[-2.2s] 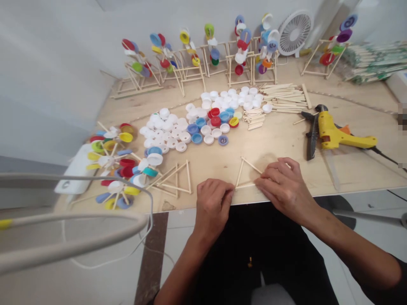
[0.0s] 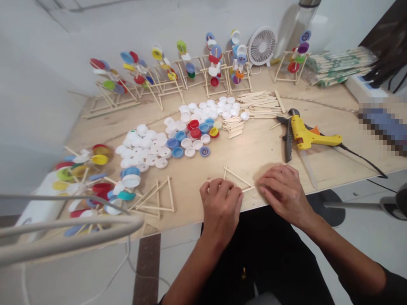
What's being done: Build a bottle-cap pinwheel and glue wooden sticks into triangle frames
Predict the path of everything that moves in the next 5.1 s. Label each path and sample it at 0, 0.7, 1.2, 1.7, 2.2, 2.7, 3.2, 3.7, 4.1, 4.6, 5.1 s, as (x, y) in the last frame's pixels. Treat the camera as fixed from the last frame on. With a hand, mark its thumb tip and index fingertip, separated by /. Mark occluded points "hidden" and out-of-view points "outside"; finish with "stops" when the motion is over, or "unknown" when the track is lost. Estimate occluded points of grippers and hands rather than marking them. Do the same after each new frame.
left hand: (240, 193)/(241, 197) (238, 191)/(241, 195) (239, 192)/(240, 194) (238, 190)/(239, 195) (218, 200)/(219, 194) (218, 204)/(221, 203) (217, 203)/(221, 204) (217, 203)/(221, 207) (217, 204)/(221, 204) (217, 207)/(222, 205) (216, 208)/(222, 204)
right hand: (263, 188)/(258, 186) (263, 189)/(257, 187) (262, 189)/(257, 188) (261, 189)/(258, 188) (261, 189)/(258, 187) (261, 189)/(258, 187) (248, 194)/(242, 193) (244, 191)/(237, 195) (245, 191)/(238, 192) (254, 193)/(248, 190) (244, 191)/(237, 196)

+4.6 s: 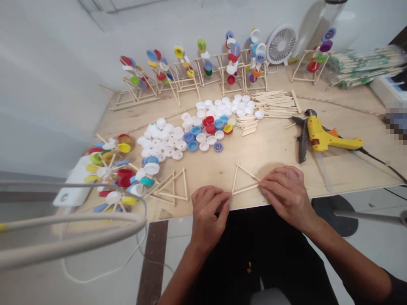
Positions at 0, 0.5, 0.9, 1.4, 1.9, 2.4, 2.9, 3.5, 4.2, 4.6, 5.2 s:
wooden stick triangle frame: (244, 180) (242, 180) (242, 180) (243, 180) (245, 181) (252, 179) (251, 181) (228, 184) (183, 185) (181, 185) (178, 186)
left hand: (228, 200)/(233, 198) (227, 201)/(232, 198) (218, 203)/(221, 196) (174, 238)/(178, 232) (208, 205)/(212, 202) (244, 171)/(244, 174) (246, 168)/(243, 172) (215, 172)/(217, 179) (170, 183)/(172, 186) (167, 184)/(168, 188) (163, 186)/(164, 191)
right hand: (265, 190)/(259, 187) (255, 188)/(247, 191) (255, 188)/(247, 190) (255, 188)/(248, 191) (272, 183)/(266, 177) (275, 182)/(270, 176) (275, 183)/(270, 178) (274, 183)/(270, 178) (274, 183)/(270, 178) (275, 183)/(270, 179) (252, 189)/(246, 175)

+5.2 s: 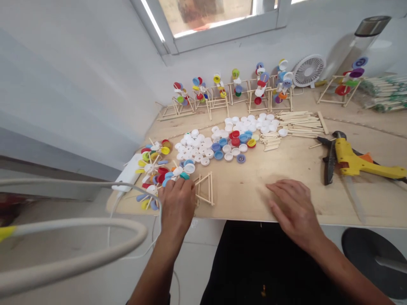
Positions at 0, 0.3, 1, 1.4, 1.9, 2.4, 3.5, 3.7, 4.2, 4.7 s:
left hand: (193, 186)/(193, 191) (191, 186)/(192, 190) (195, 184)/(194, 188) (193, 188)/(195, 187) (200, 208)/(204, 203) (203, 211)/(206, 209) (192, 208)/(192, 206) (193, 208)/(193, 206) (198, 208)/(198, 206) (196, 208)/(199, 206)
right hand: (271, 202)/(267, 187) (219, 226)/(216, 208) (344, 233)/(338, 227) (320, 228)/(312, 222) (308, 225)/(300, 219) (252, 203)/(245, 198) (211, 201)/(206, 196) (214, 202)/(210, 200) (215, 201)/(214, 202) (215, 200)/(216, 201)

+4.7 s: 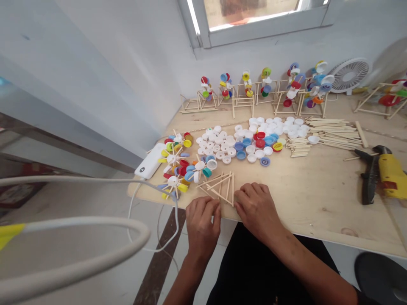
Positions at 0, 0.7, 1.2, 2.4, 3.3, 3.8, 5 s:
purple-blue bottle cap: (265, 161) (265, 161) (265, 161) (273, 166) (278, 169) stops
light blue bottle cap: (240, 155) (240, 155) (240, 155) (240, 155) (243, 155) (260, 170) (267, 172)
left hand: (218, 206)/(221, 204) (228, 207)/(230, 210) (265, 200)/(267, 211) (268, 171)/(272, 173) (240, 159)/(240, 159) (256, 173)/(258, 175) (274, 187)/(282, 185)
right hand: (238, 201)/(238, 202) (251, 198)/(247, 197) (289, 192)/(281, 187) (300, 196)/(293, 190) (301, 197)/(294, 192) (300, 197)/(293, 192) (335, 145)/(332, 147)

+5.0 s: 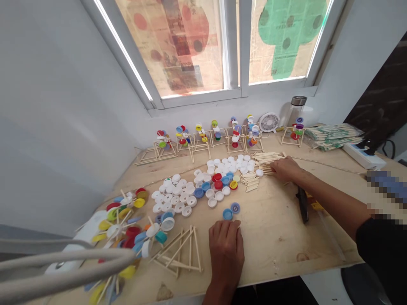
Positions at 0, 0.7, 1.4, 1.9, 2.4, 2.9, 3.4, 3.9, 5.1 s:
bunch of wooden sticks: (269, 169) (267, 169) (263, 192) (258, 218) (262, 224) (261, 226) (259, 226) (259, 227) (260, 236)
left hand: (235, 231)/(242, 226) (236, 230)/(243, 227) (238, 231)/(244, 226) (255, 233)/(257, 236) (257, 235)/(259, 242) (258, 235)/(258, 243) (257, 236)/(257, 244) (257, 246)/(257, 253) (263, 254)/(267, 261)
right hand: (275, 172)/(275, 174) (271, 176)/(273, 173) (259, 193)/(264, 195) (254, 226)/(258, 228) (255, 233)/(260, 237) stops

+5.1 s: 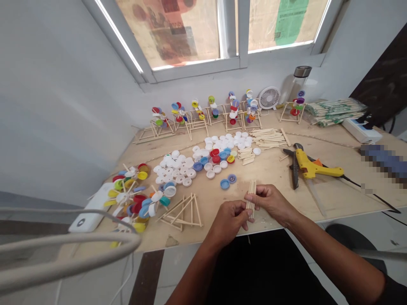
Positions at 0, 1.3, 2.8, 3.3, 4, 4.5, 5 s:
bunch of wooden sticks: (252, 198) (265, 187) (290, 168) (275, 183) (266, 192) stops
thin wooden stick: hidden (261, 181) (267, 169) stops
left hand: (253, 211)/(257, 217) (263, 195)/(259, 202) (262, 205)/(261, 208) (263, 186)/(265, 192) (269, 202)/(266, 208) (267, 203)/(264, 209) (267, 205)/(265, 215)
right hand: (246, 199)/(250, 204) (260, 181)/(264, 192) (284, 163)/(282, 171) (269, 178)/(272, 188) (266, 182)/(262, 192) (262, 184)/(259, 193) (261, 186)/(255, 190)

